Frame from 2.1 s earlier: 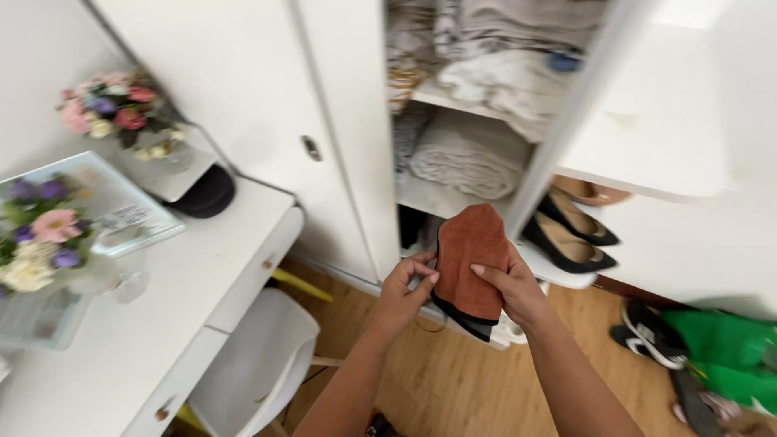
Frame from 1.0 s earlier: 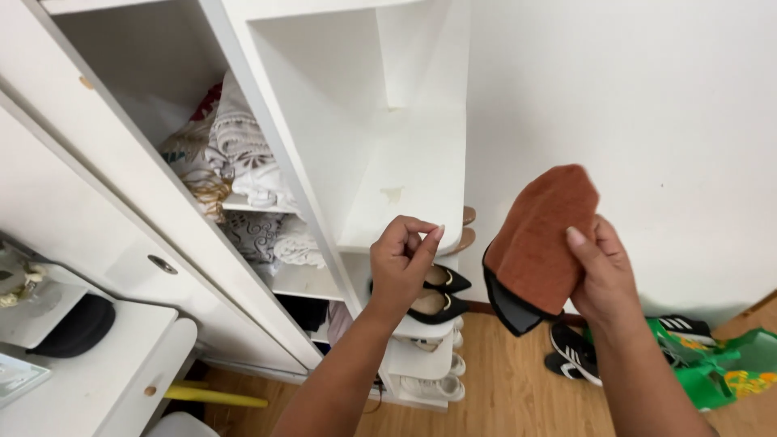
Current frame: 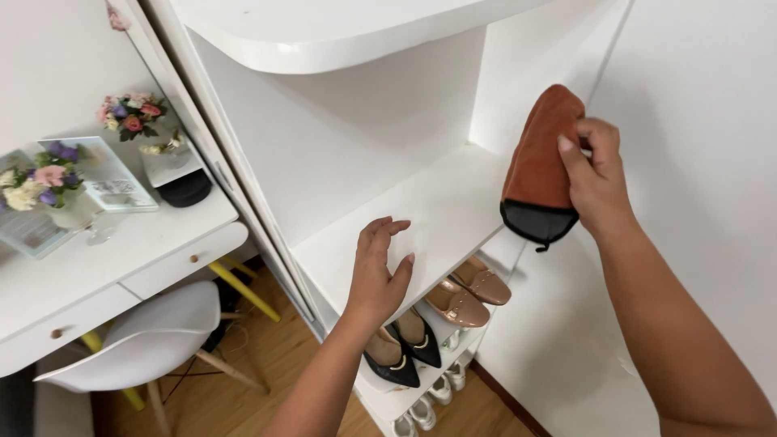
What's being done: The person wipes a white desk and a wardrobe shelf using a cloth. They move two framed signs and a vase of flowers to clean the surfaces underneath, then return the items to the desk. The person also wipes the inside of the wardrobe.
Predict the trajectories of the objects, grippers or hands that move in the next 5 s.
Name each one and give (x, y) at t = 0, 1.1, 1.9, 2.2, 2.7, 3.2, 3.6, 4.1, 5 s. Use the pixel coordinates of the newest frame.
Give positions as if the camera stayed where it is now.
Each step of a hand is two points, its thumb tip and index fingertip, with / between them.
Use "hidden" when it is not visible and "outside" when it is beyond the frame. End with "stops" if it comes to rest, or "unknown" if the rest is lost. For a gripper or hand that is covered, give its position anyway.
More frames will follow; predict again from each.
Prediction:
orange cleaning cloth with black trim: (543, 165) (460, 207) (422, 286) (489, 201) (469, 272) outside (394, 49) (512, 14) (327, 46)
left hand: (411, 257)/(407, 223) (343, 273)/(309, 248) (359, 303)/(317, 280) (406, 290)/(370, 256) (465, 234)/(460, 190) (504, 107)/(507, 88) (218, 21)/outside (296, 28)/outside (232, 16)/outside
right hand: (564, 142)/(568, 132) (434, 239)/(425, 203) (426, 323)/(393, 294) (468, 216)/(467, 182) (456, 293)/(424, 268) outside (319, 49)/(311, 27) (494, 25)/(469, 13) (267, 68)/(255, 51)

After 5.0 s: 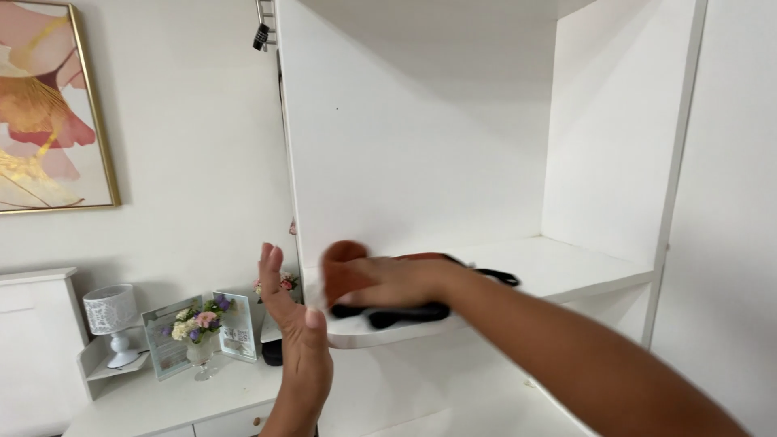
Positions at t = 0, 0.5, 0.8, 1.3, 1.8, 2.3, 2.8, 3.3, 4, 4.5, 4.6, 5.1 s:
orange cleaning cloth with black trim: (391, 285) (526, 295) (552, 162) (553, 225) (492, 131) (347, 209) (477, 125) (460, 254) (416, 290) (587, 248) (574, 187) (318, 146)
left hand: (314, 303)/(274, 249) (366, 310)/(336, 259) (380, 319)/(373, 262) (382, 319)/(370, 251) (388, 308)/(343, 220) (372, 301)/(302, 213) (384, 309)/(321, 202) (379, 292)/(334, 191) (389, 297)/(338, 198) (394, 283)/(348, 204) (396, 288)/(347, 205) (374, 289)/(314, 193)
right hand: (342, 302)/(347, 276) (520, 301)/(484, 272) (534, 177)/(534, 138) (548, 241)/(520, 219) (483, 139)/(499, 103) (364, 244)/(333, 217) (438, 159)/(475, 110) (479, 252)/(445, 242) (363, 312)/(367, 300) (553, 231)/(539, 227) (556, 156)/(552, 152) (295, 192)/(272, 159)

